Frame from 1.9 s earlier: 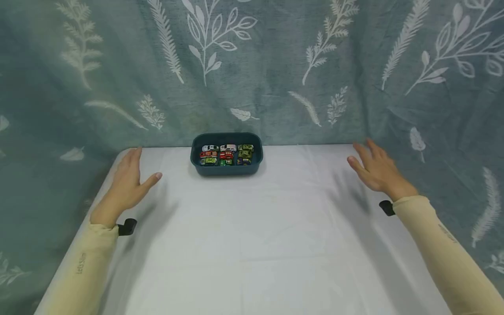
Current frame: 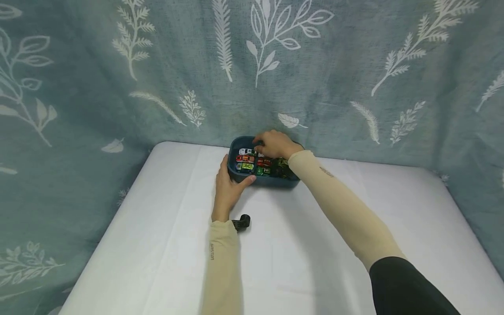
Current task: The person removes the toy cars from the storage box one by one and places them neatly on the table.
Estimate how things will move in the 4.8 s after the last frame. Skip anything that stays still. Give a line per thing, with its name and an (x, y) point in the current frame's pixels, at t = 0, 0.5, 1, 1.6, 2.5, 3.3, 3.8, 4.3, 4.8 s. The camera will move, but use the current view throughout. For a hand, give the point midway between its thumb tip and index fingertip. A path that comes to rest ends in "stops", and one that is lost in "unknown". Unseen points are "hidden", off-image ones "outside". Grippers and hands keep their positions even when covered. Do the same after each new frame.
white and green toy car: (247, 151) (247, 151) (247, 151) (246, 151) (263, 139) (327, 151) (323, 160) stops
right hand: (259, 148) (259, 151) (258, 153) (258, 154) (275, 142) (338, 154) (333, 161) stops

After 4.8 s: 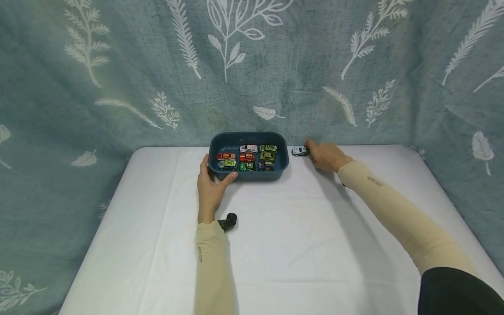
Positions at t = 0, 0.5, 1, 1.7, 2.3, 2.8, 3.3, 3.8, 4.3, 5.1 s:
red and orange toy car: (226, 157) (226, 157) (226, 157) (226, 157) (227, 156) (226, 155) (226, 155) (237, 144) (274, 139) (309, 159)
right hand: (311, 152) (301, 144) (253, 144) (238, 153) (238, 157) (237, 157) (237, 156) (248, 145) (284, 140) (319, 158)

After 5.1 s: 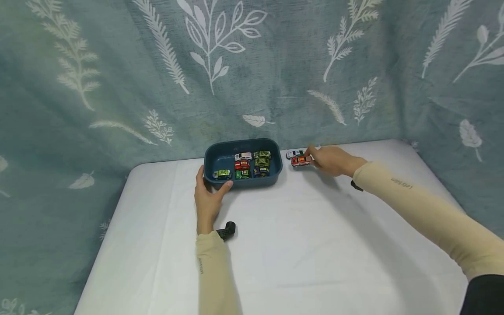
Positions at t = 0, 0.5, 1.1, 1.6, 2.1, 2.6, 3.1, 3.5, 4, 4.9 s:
right hand: (312, 160) (310, 162) (309, 164) (308, 164) (287, 152) (239, 156) (229, 169) (230, 171) (231, 174) (231, 165)

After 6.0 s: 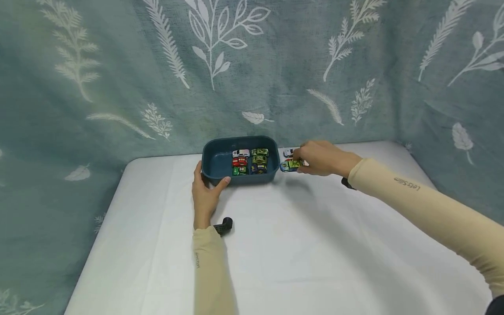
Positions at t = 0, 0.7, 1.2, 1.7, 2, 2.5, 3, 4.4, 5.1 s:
lime and blue toy car: (291, 164) (299, 172) (296, 174) stops
right hand: (300, 168) (307, 172) (303, 173) (303, 173) (302, 173) (301, 173) (282, 137) (252, 156) (251, 156)

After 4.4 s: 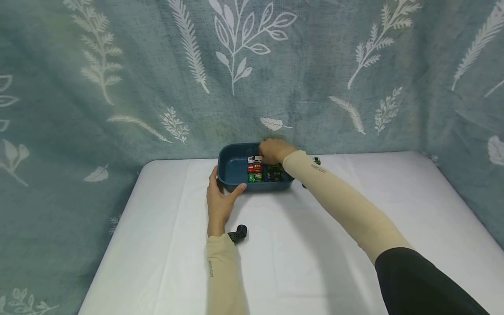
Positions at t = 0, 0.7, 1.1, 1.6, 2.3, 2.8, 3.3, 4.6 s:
white and pink toy car: (256, 159) (255, 160) (256, 157) (281, 146) (330, 152) (340, 158) (336, 160) hidden
right hand: (268, 161) (267, 162) (268, 161) (291, 148) (340, 155) (348, 161) (345, 162) (291, 154)

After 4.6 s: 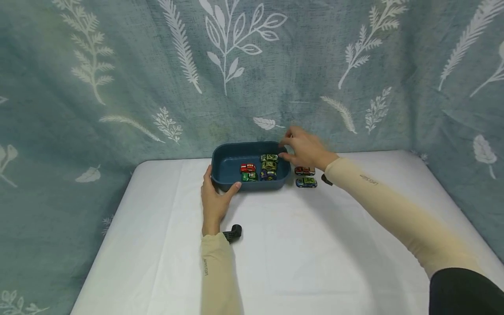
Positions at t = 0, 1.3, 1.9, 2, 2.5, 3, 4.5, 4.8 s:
red toy car: (248, 167) (248, 167) (248, 167) (248, 167) (246, 167) (246, 167) (316, 150) (330, 159)
right hand: (284, 154) (257, 163) (254, 167) (254, 167) (254, 167) (254, 166) (324, 151) (339, 159)

